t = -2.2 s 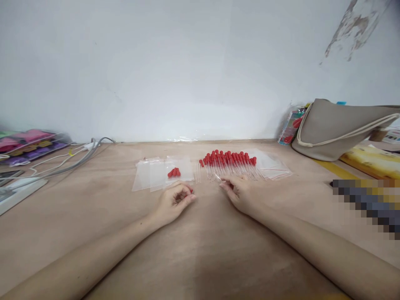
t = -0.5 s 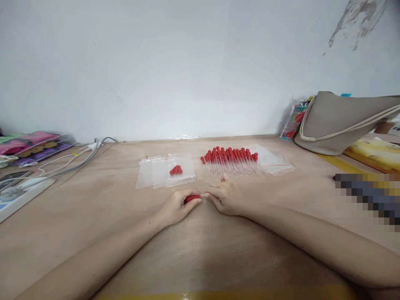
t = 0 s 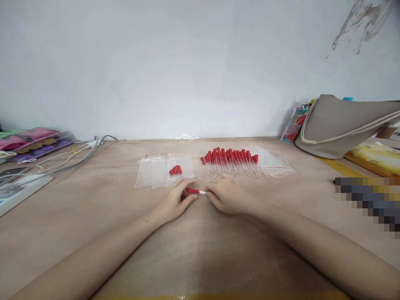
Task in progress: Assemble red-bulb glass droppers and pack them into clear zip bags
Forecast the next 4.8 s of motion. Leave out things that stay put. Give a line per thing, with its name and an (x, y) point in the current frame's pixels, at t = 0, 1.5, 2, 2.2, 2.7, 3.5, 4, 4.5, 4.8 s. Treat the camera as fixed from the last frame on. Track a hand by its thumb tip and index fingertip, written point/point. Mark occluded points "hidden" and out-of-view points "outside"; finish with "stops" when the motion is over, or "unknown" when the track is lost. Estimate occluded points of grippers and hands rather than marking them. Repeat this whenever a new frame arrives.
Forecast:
red rubber bulb: (172, 172) (172, 172) (173, 168) (174, 167) (193, 196) (190, 193) (194, 188) (196, 191) (196, 196)
clear glass dropper tube: hidden hidden hidden hidden (223, 186) (207, 195) (210, 189) (209, 193) (208, 195)
left hand: (196, 195)/(198, 183) (180, 171)/(179, 170) (175, 168)/(175, 168) (174, 167)/(173, 163) (195, 200)/(196, 197) (201, 196)/(199, 195) (197, 190)/(200, 188) (199, 192)/(200, 192) (199, 197)/(202, 198)
right hand: (208, 193)/(207, 197) (199, 167)/(202, 167) (200, 168)/(201, 166) (201, 165)/(202, 166) (228, 192)/(223, 187) (213, 200)/(210, 199) (215, 195)/(211, 191) (213, 197)/(212, 199) (213, 195)/(209, 196)

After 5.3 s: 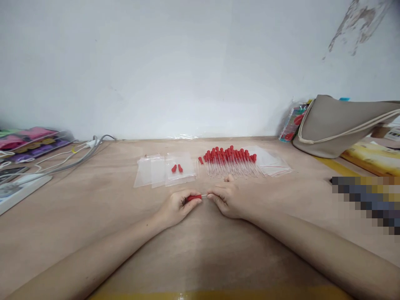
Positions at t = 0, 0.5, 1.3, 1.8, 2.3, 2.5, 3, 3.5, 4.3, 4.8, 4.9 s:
red rubber bulb: (194, 197) (193, 194) (247, 156) hidden hidden hidden hidden hidden hidden hidden hidden
red rubber bulb: (174, 168) (174, 168) (174, 168) (174, 168) (172, 167) (172, 165) (189, 189) (194, 191) (196, 200) stops
clear glass dropper tube: hidden hidden hidden hidden hidden hidden (217, 179) (209, 190) (206, 199) stops
left hand: (200, 200)/(202, 198) (197, 197)/(201, 193) (192, 196)/(197, 196) (191, 190)/(192, 188) (176, 170)/(177, 168) (173, 166)/(174, 161) (188, 195)/(188, 180) (194, 196)/(194, 184) (198, 201)/(201, 203) stops
right hand: (210, 195)/(207, 199) (207, 196)/(205, 201) (243, 158)/(245, 160) (211, 165)/(211, 169) (200, 167)/(201, 165) (201, 165)/(200, 165) (224, 186)/(217, 180) (215, 195)/(210, 192) (214, 199)/(210, 202) (213, 199)/(211, 201) (210, 199)/(209, 202)

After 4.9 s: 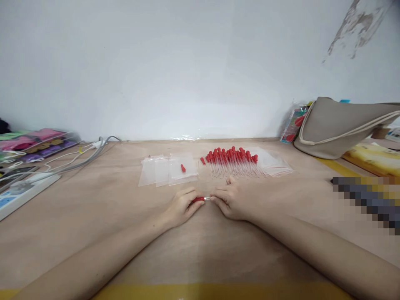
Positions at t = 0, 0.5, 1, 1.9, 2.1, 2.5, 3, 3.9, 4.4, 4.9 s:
red rubber bulb: (183, 168) (183, 168) (183, 168) (184, 169) (186, 173) (189, 181) (196, 189) (198, 194) (198, 197) (198, 192)
clear glass dropper tube: hidden hidden hidden hidden hidden (224, 174) (211, 189) (210, 193) (210, 195) (207, 192)
left hand: (203, 201)/(205, 201) (201, 198)/(205, 196) (195, 192)/(195, 194) (186, 163)/(181, 163) (185, 165)/(182, 162) (192, 183)/(193, 182) (200, 192)/(202, 191) (201, 195)/(204, 198) (204, 198)/(205, 199) (201, 194)/(204, 192)
right hand: (213, 197)/(212, 201) (210, 197)/(214, 205) (209, 162)/(213, 168) (200, 168)/(202, 170) (201, 163)/(204, 168) (227, 178)/(224, 174) (219, 194)/(213, 191) (217, 194)/(211, 195) (214, 194)/(218, 201) (212, 193)/(215, 198)

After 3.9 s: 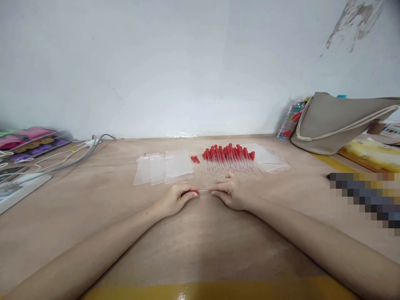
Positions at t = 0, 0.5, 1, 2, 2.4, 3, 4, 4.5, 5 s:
red rubber bulb: (194, 193) (194, 195) (194, 190) (197, 156) (197, 156) hidden hidden hidden hidden
clear zip bag: (179, 163) (179, 163) (179, 163) (179, 162) (178, 165) (178, 161) (197, 206) (197, 205) (202, 205)
left hand: (198, 193)/(200, 196) (200, 196)/(201, 197) (198, 192)/(201, 190) (176, 169)/(178, 173) (182, 178)/(179, 171) (173, 163)/(177, 161) (196, 211)/(207, 197) unknown
right hand: (213, 192)/(207, 192) (211, 192)/(215, 199) (209, 190)/(212, 196) (205, 158)/(208, 167) (218, 179)/(224, 186) (222, 177)/(224, 179) (219, 173)/(220, 174) (222, 203)/(217, 202) (222, 201)/(216, 199)

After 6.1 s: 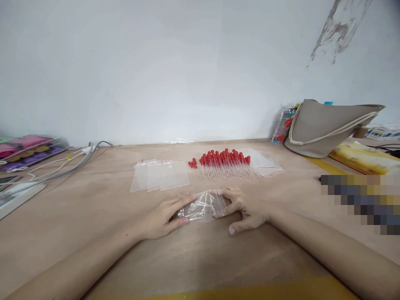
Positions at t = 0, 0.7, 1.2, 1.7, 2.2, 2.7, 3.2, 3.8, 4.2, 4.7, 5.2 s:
red-bulb glass dropper: hidden (217, 156) (241, 164) (219, 200) (205, 213) stops
red-bulb glass dropper: hidden hidden hidden hidden hidden (220, 157) (222, 151) (228, 191) (218, 200) (206, 207) (207, 209)
right hand: (233, 236)/(217, 220) (216, 151)/(215, 153) (244, 149)/(244, 153) (229, 194)/(229, 193) (225, 201)/(218, 196) (216, 154)/(216, 154) (219, 145)/(221, 144) (237, 180)/(242, 181) (226, 200)/(229, 198) (233, 176)/(229, 177) (226, 151)/(225, 152)

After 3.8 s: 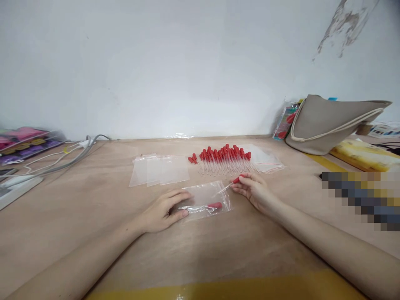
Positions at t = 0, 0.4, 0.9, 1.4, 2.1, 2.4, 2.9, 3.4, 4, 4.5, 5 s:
red-bulb glass dropper: (227, 187) (217, 195) (206, 202) (206, 204) (206, 204) (206, 203) (205, 204) (206, 205) (207, 205) (206, 204) (204, 202)
red-bulb glass dropper: hidden hidden hidden (229, 150) (241, 177) (226, 187) (206, 200) (205, 201) (205, 201) (204, 201) (203, 198)
red-bulb glass dropper: hidden hidden hidden hidden hidden hidden hidden (229, 151) (240, 158) (222, 185) (204, 193)
left hand: (186, 213)/(194, 197) (187, 214)/(195, 196) (187, 212)/(191, 205) (187, 212)/(192, 203) (187, 211)/(193, 200) (186, 211)/(194, 197) (188, 212)/(194, 198) (187, 210)/(187, 207) (188, 211)/(192, 201) (187, 211)/(193, 196) (187, 211)/(194, 196)
right hand: (237, 176)/(242, 177) (226, 196)/(229, 194) (232, 172)/(229, 173) (226, 147)/(225, 148) (248, 159)/(252, 159) (235, 178)/(240, 178) (222, 197)/(217, 197) (225, 150)/(227, 146) (241, 145)/(241, 147) (232, 177)/(234, 180) (217, 190)/(216, 190)

